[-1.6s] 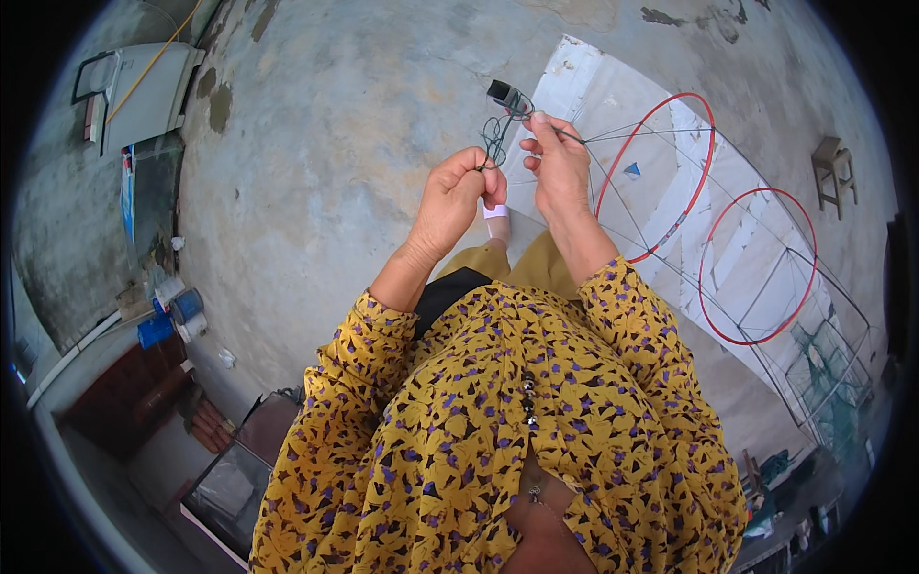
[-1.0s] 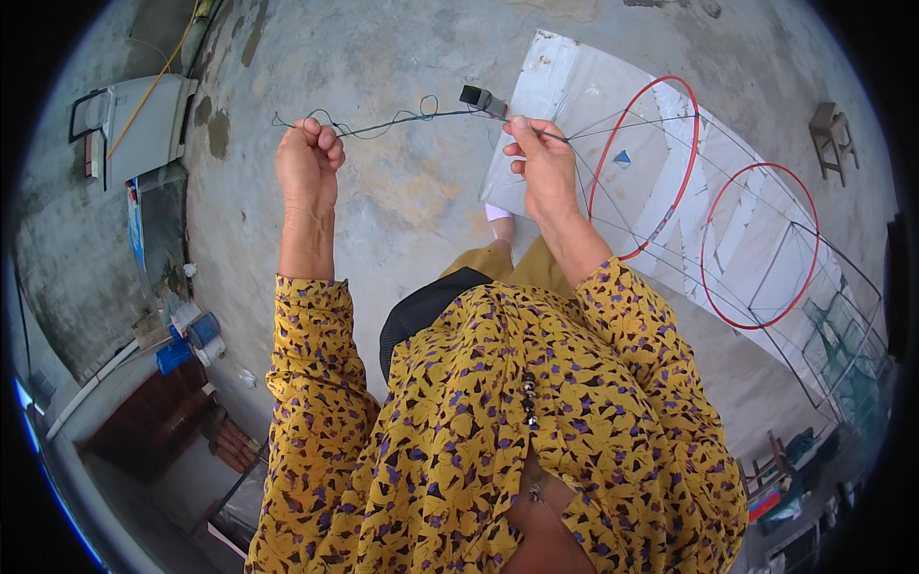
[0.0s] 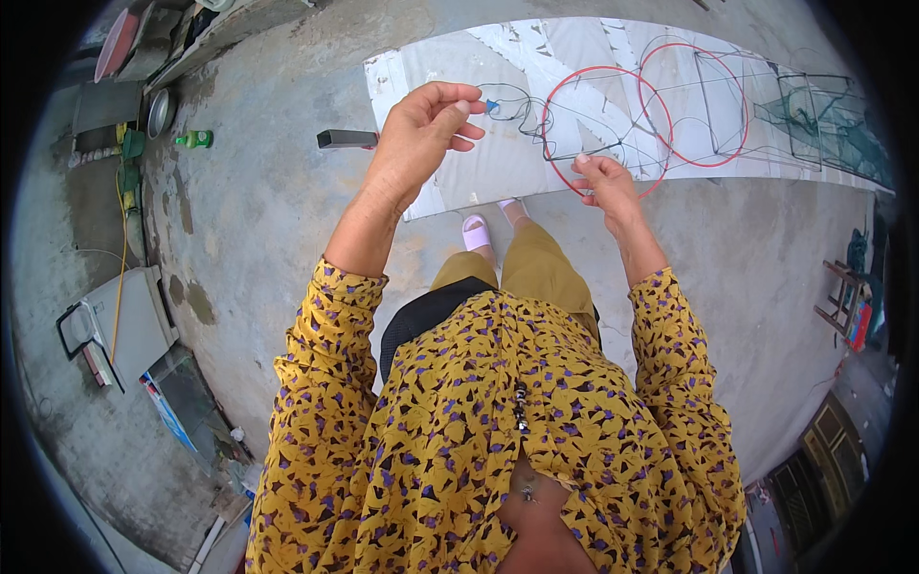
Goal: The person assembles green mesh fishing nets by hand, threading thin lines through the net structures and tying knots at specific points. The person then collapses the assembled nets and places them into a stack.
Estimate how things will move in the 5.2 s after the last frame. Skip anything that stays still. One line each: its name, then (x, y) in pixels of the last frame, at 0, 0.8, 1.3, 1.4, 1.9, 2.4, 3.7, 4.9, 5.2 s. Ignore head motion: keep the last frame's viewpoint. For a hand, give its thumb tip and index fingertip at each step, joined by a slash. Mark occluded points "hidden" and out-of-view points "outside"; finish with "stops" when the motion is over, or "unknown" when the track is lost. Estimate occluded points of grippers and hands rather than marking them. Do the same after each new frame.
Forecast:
green mesh net trap with red hoops: (718, 112) (647, 50) (620, 47) (618, 35) (610, 37) (615, 34) (581, 81) (596, 56) (611, 26)
left hand: (469, 104)/(478, 98) (510, 104)/(518, 107) (413, 75)/(437, 82) (451, 39)/(471, 50) (409, 61)/(422, 54) (463, 31)/(463, 30) (237, 97)/(257, 94) outside/(514, 0) outside
right hand: (583, 156)/(582, 163) (500, 195)/(507, 174) (500, 108)/(498, 94) (484, 128)/(477, 106) (538, 76)/(564, 47) (529, 75)/outside (517, 93)/(532, 77) (681, 45)/(691, 32) (584, 25)/(576, 14)

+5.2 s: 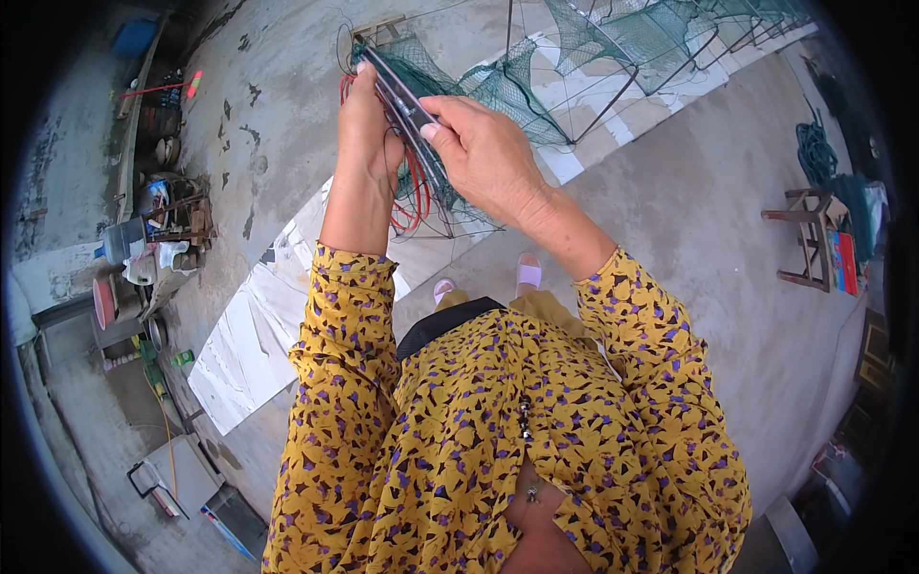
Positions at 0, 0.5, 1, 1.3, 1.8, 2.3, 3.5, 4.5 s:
green mesh net trap with red hoops: (481, 100) (436, 111) (393, 148) (429, 117) (421, 139) (446, 140) (518, 47) (513, 53)
left hand: (383, 67)/(393, 76) (349, 68)/(354, 68) (272, 137)/(276, 134) (344, 112)/(354, 111) (366, 100)/(366, 100) (355, 85)/(362, 85) outside/(415, 6) (443, 5)/(441, 24)
right hand: (435, 129)/(434, 112) (503, 55)/(512, 39) (479, 104)/(487, 79) (377, 217)/(374, 177) (447, 123)/(447, 98) (583, 75)/(603, 62) (459, 67)/(466, 58) (473, 73)/(473, 54)

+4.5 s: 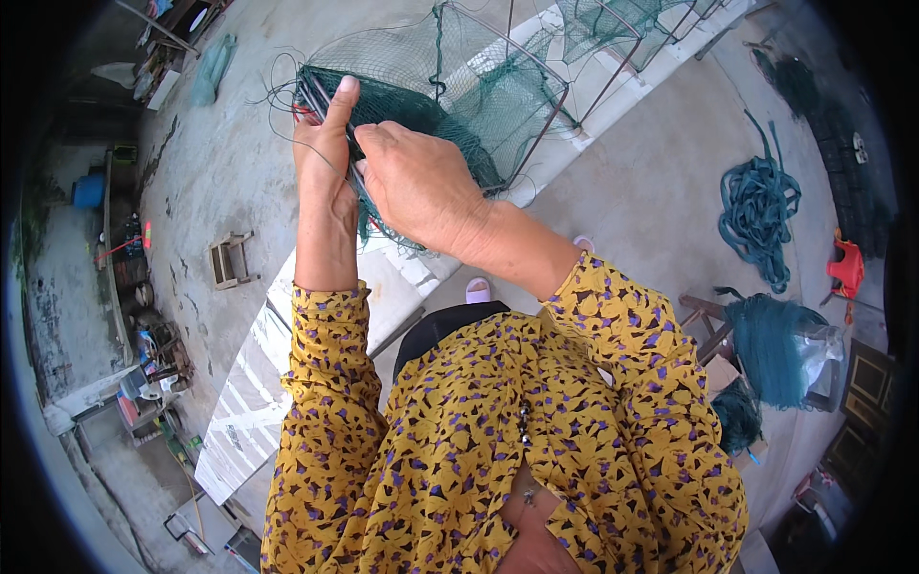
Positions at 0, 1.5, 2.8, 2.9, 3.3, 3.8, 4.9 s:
green mesh net trap with red hoops: (416, 122) (359, 268) (409, 127) (399, 97) (438, 156) (469, 218) (432, 231)
left hand: (342, 84)/(347, 102) (269, 272)/(263, 259) (397, 27)/(395, 49) (384, 32)/(379, 43) (368, 94)/(350, 86) (404, 185)/(377, 157) (361, 187)/(338, 166)
right hand: (368, 166)/(368, 142) (503, 229)/(560, 171) (417, 97)/(413, 53) (406, 90)/(402, 55) (610, 88)/(607, 64) (704, 141)/(699, 142) (695, 150)/(689, 147)

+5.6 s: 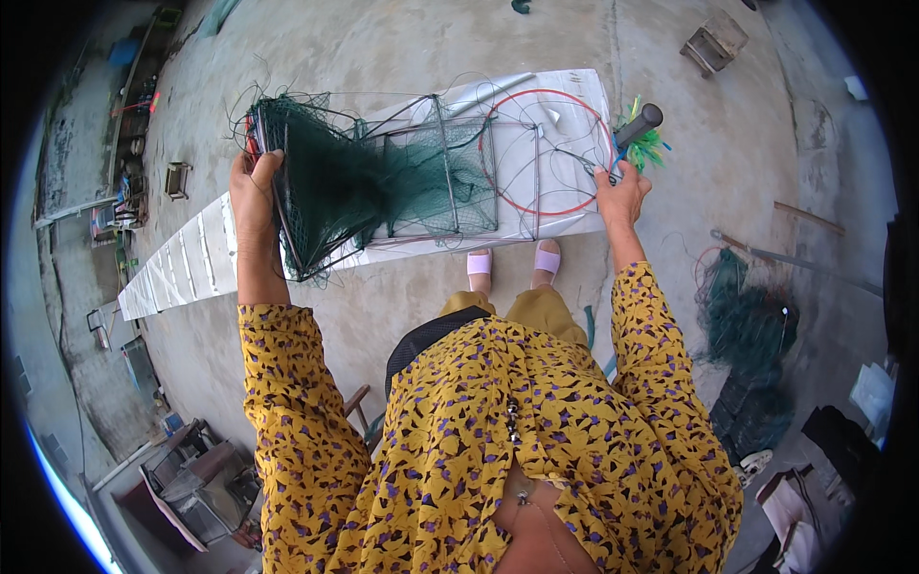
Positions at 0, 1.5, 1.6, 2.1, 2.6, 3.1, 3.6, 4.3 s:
green mesh net trap with red hoops: (366, 184) (465, 121) (483, 126) (606, 172) (649, 238) (631, 192) (570, 29) (514, 7)
left hand: (274, 153)/(272, 147) (622, 210)/(625, 150) (619, 214)/(625, 157) (586, 227)/(606, 189) (507, 120)/(509, 107) (480, 117)/(474, 113) (506, 113)/(488, 90) (500, 108)/(491, 99)
right hand: (593, 170)/(625, 165) (623, 137)/(606, 145) (628, 138)/(620, 138) (654, 198)/(662, 195) (692, 250)/(696, 248) (673, 182)/(678, 179) outside (670, 81)/(680, 79)

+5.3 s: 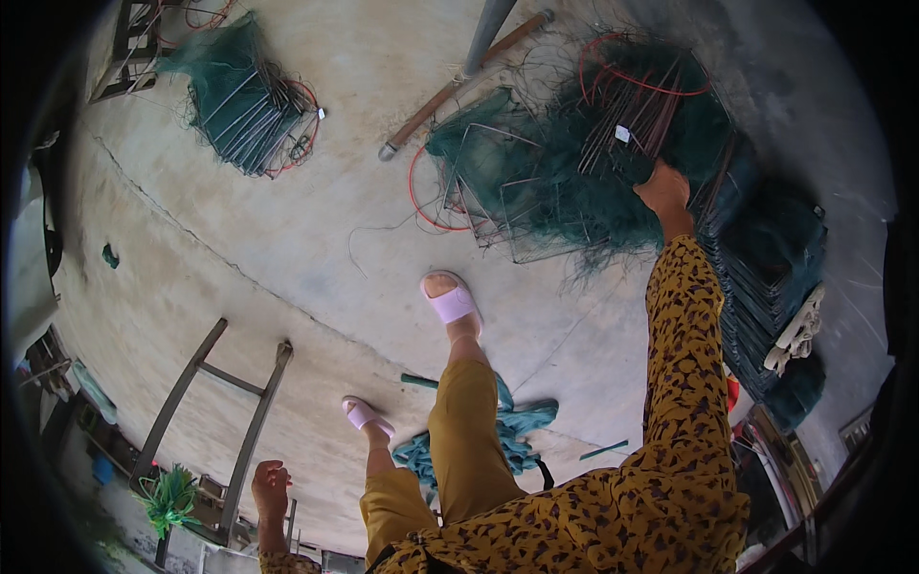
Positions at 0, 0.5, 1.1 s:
green mesh net trap with red hoops: (610, 158) (483, 530) outside
left hand: (282, 472)/(279, 465) (262, 527)/(259, 519) outside
right hand: (639, 187)/(657, 164) (594, 467)/(625, 451) outside

